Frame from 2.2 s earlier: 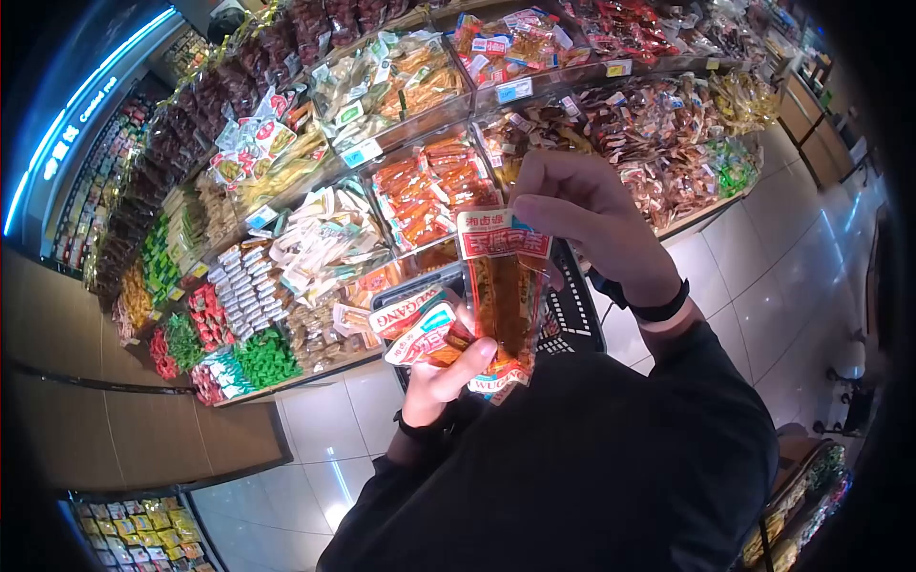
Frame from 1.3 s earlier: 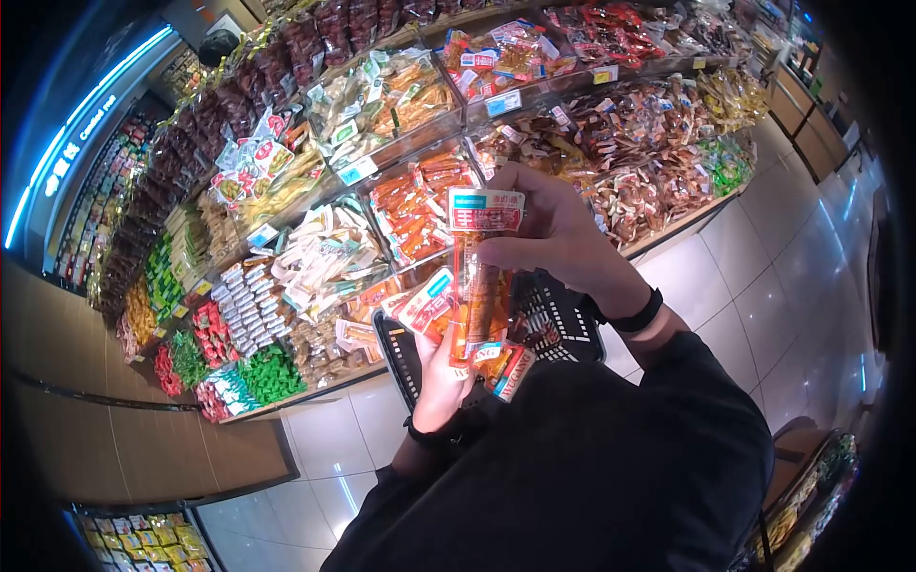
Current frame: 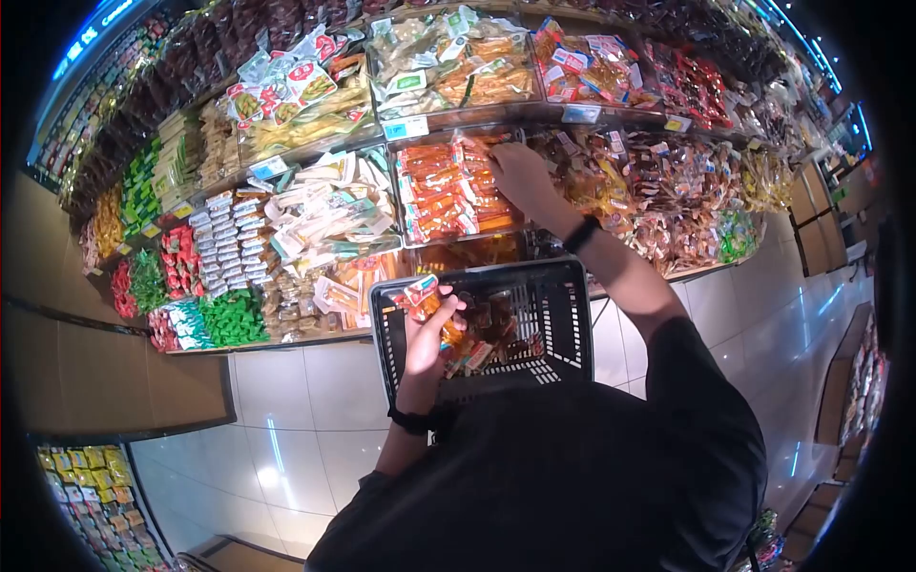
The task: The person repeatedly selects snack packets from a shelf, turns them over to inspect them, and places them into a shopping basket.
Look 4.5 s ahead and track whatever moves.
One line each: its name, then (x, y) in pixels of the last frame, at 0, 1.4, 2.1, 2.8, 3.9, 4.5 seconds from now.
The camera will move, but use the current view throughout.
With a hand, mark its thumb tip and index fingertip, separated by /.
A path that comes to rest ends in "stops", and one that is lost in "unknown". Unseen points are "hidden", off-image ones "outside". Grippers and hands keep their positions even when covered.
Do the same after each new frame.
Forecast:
orange tofu snack packet: (441, 315) (442, 307) (502, 309) (519, 361) (488, 175) (485, 172)
orange tofu snack packet: (426, 317) (426, 308) (438, 305) (445, 352) (416, 284) (411, 281)
left hand: (452, 300)/(448, 290) (429, 287)/(446, 276) (454, 283)/(467, 272) (487, 334)/(481, 332) (430, 259)/(443, 266) (423, 263)/(432, 268)
right hand: (492, 160)/(497, 156) (490, 163)/(486, 154) (512, 323)/(506, 312) (525, 379)/(525, 357) (506, 179)/(496, 161) (496, 167)/(489, 159)

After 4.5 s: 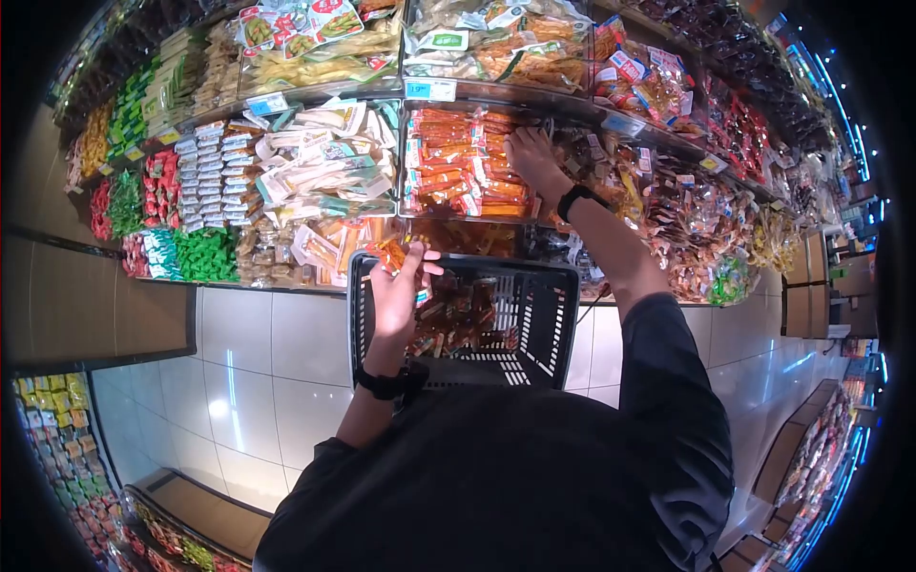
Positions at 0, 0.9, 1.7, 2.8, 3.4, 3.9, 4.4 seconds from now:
orange tofu snack packet: (401, 262) (414, 296) (460, 385) (480, 415) (408, 484) (393, 472) (416, 335)
left hand: (417, 245)/(426, 251) (395, 262)/(439, 264) (456, 360)/(493, 331) (393, 416)/(452, 352) (357, 465)/(346, 460) (328, 469)/(337, 467) (356, 331)/(352, 310)
right hand: (516, 153)/(511, 142) (505, 149)/(502, 143) (488, 356)/(467, 332) (535, 411)/(528, 388) (461, 488)/(468, 511) (449, 479)/(451, 498) (475, 335)/(468, 324)

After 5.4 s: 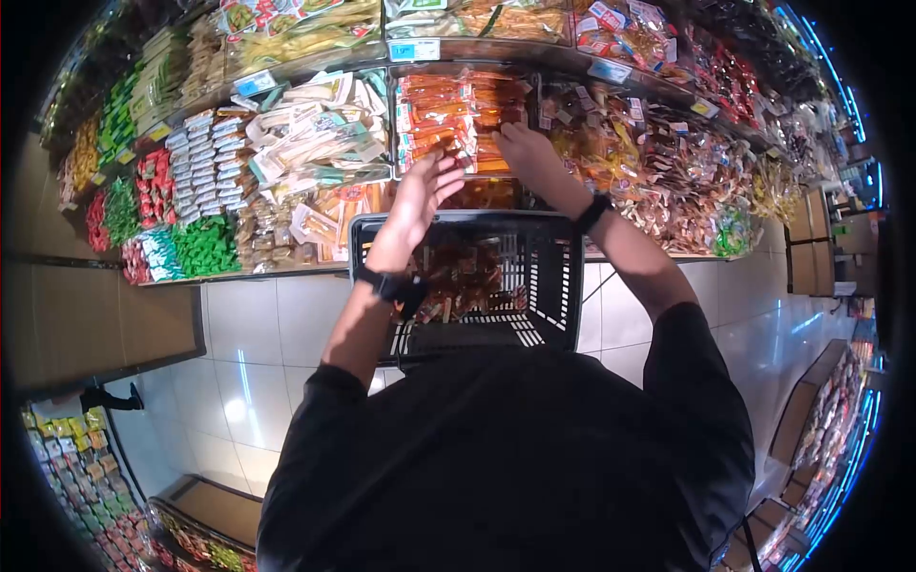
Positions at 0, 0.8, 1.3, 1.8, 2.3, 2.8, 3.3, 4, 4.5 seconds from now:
orange tofu snack packet: (487, 146) (480, 127) (486, 119) (489, 123) hidden hidden hidden hidden hidden
left hand: (429, 155)/(444, 153) (420, 108)/(434, 107) (423, 106)/(436, 107) (432, 119)/(440, 116) (380, 301)/(383, 292) (369, 328)/(339, 311) (370, 311)/(350, 304) (363, 299)/(355, 301) (366, 305)/(358, 310)
right hand: (504, 151)/(500, 141) (495, 133)/(491, 128) (497, 116)/(495, 108) (508, 135)/(500, 113) (500, 309)/(495, 291) (464, 305)/(458, 285) (468, 278)/(469, 264) (528, 273)/(537, 251) (564, 299)/(570, 299)

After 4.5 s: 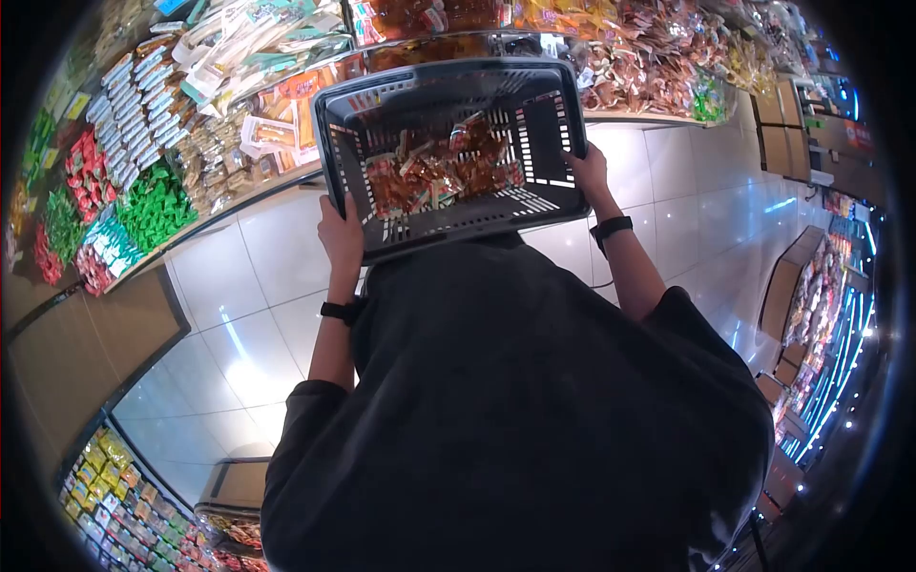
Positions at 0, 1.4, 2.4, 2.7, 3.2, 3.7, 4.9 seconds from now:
black shopping basket: (452, 157) (446, 149) (445, 148) (445, 146) (444, 146) (444, 144) (461, 132)
left hand: (349, 194)/(340, 204) (350, 193)/(336, 198) (351, 195)/(338, 200) (350, 194)/(339, 199) (349, 195)/(336, 198) (348, 196)/(336, 200) (332, 188)/(313, 184)
right hand: (563, 153)/(569, 153) (475, 137)/(474, 132) (432, 181)/(421, 165) (427, 195)/(432, 183) (447, 174)/(437, 163) (426, 189)/(432, 166) (456, 193)/(459, 176)

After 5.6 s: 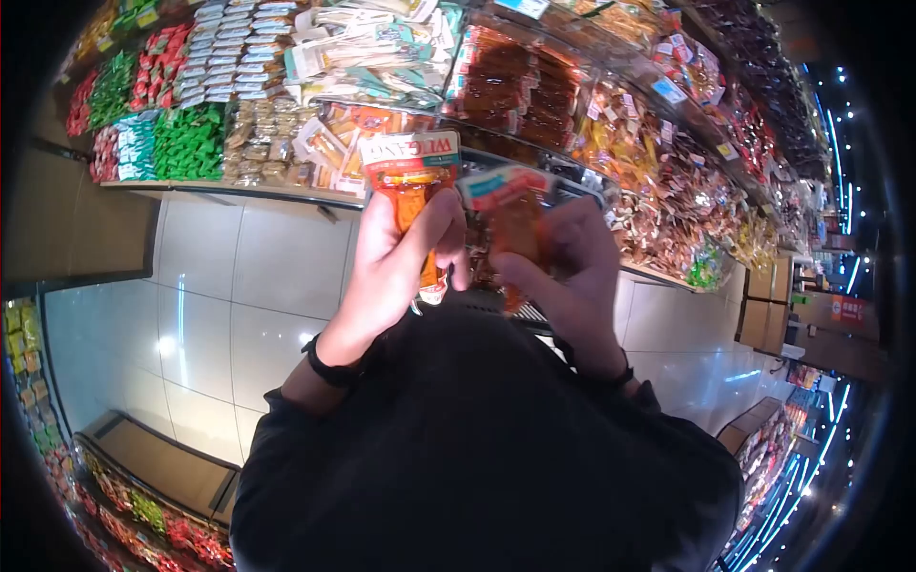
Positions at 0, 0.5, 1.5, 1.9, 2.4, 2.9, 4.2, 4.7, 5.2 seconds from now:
orange tofu snack packet: (512, 229) (455, 245) (432, 217) (390, 255) (381, 279) (446, 170) (545, 118) (535, 120) (549, 105)
orange tofu snack packet: (417, 212) (355, 199) (331, 202) (328, 160) (340, 176) (372, 187) (406, 186) (437, 144) (484, 84)
left hand: (442, 204)/(461, 196) (407, 182)/(409, 192) (331, 153)/(357, 151) (338, 153)/(348, 180) (326, 177)/(349, 205) (366, 147)/(381, 138) (416, 147)/(432, 160) (467, 149)/(468, 157) (477, 105)/(491, 95)
right hand: (502, 262)/(543, 239) (457, 292)/(470, 239) (452, 295)/(446, 269) (448, 295)/(444, 301) (430, 333)/(420, 341) (487, 202)/(486, 189) (569, 106)/(565, 107) (539, 128)/(546, 122) (549, 115)/(558, 93)

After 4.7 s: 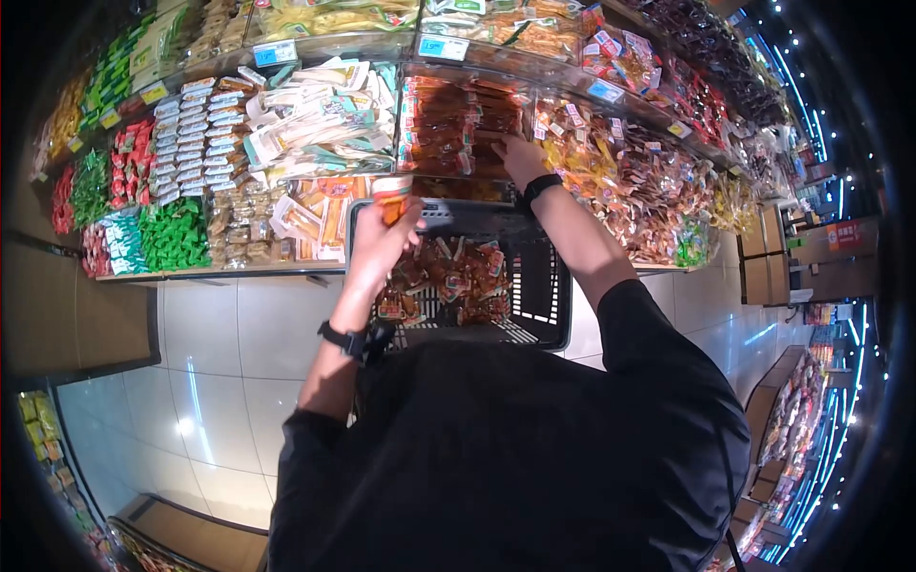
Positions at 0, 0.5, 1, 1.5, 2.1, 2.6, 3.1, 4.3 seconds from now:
orange tofu snack packet: (490, 152) (494, 138) (493, 132) (496, 137) (499, 152) stops
orange tofu snack packet: (392, 209) (429, 135) (435, 132) (434, 134) (437, 265) (452, 286) (444, 262) (445, 246)
left hand: (420, 208)/(423, 214) (426, 156)/(438, 144) (436, 148)/(450, 141) (436, 149)/(447, 138) (436, 198)/(473, 215) (420, 236)/(430, 267) (476, 285)/(432, 204) (396, 261)/(411, 228)
right hand: (494, 159)/(500, 151) (496, 148)/(500, 125) (504, 133)/(497, 126) (512, 136)/(503, 130) (436, 320)/(429, 315) (449, 342)/(433, 341) (460, 300)/(469, 288) (525, 233)/(514, 220)

